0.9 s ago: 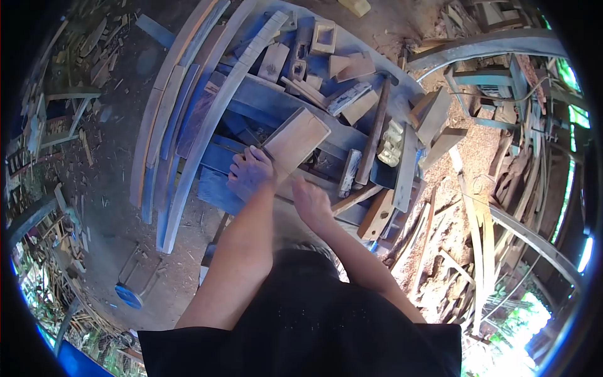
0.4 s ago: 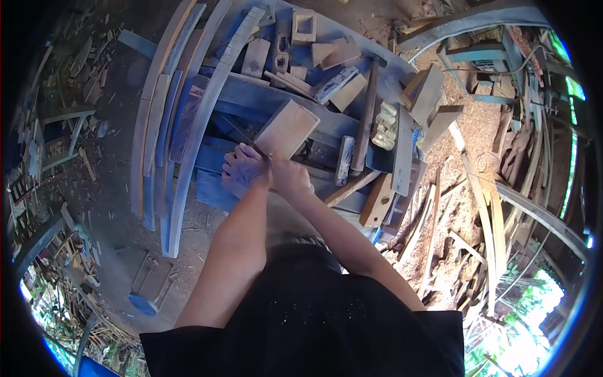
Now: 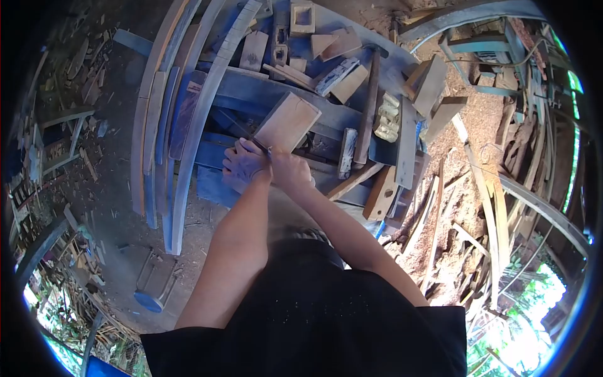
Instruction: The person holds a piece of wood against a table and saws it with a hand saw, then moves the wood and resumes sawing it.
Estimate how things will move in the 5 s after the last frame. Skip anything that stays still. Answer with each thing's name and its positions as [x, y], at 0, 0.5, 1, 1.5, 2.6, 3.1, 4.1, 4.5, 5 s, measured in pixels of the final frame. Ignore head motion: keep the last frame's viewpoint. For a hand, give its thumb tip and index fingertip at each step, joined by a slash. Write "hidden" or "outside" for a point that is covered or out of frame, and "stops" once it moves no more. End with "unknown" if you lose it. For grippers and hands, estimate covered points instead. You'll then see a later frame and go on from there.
rectangular wooden block: [279, 134] [277, 136] [278, 136] [267, 125] [262, 132] [279, 149] stops
thin hand saw: [253, 139] [268, 152] [272, 155] [259, 142] [342, 170] [321, 164] [280, 153] [276, 150] [287, 158]
left hand: [242, 140]/[241, 146] [244, 140]/[241, 145] [242, 139]/[241, 145] [233, 137]/[233, 144] [238, 132]/[236, 139] [282, 161]/[262, 145] [269, 162]/[262, 149] stops
right hand: [280, 165]/[281, 158] [289, 173]/[290, 167] [291, 175]/[296, 175] [284, 158]/[285, 157] [355, 202]/[359, 202] [336, 201]/[340, 200] [303, 181]/[307, 174] [300, 180]/[303, 176] [306, 187]/[309, 182]

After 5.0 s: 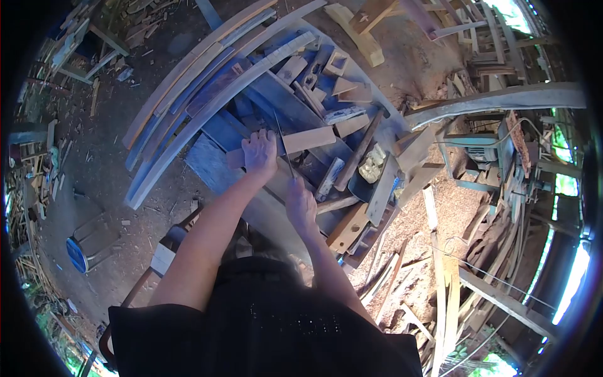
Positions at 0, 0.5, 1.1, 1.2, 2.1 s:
thin hand saw: [285, 152] [281, 136] [285, 144] [281, 132] [319, 220]
right hand: [291, 182]/[294, 180] [288, 171]/[291, 169] [288, 178]/[292, 178] [287, 170]/[291, 168] [321, 240]/[324, 240]

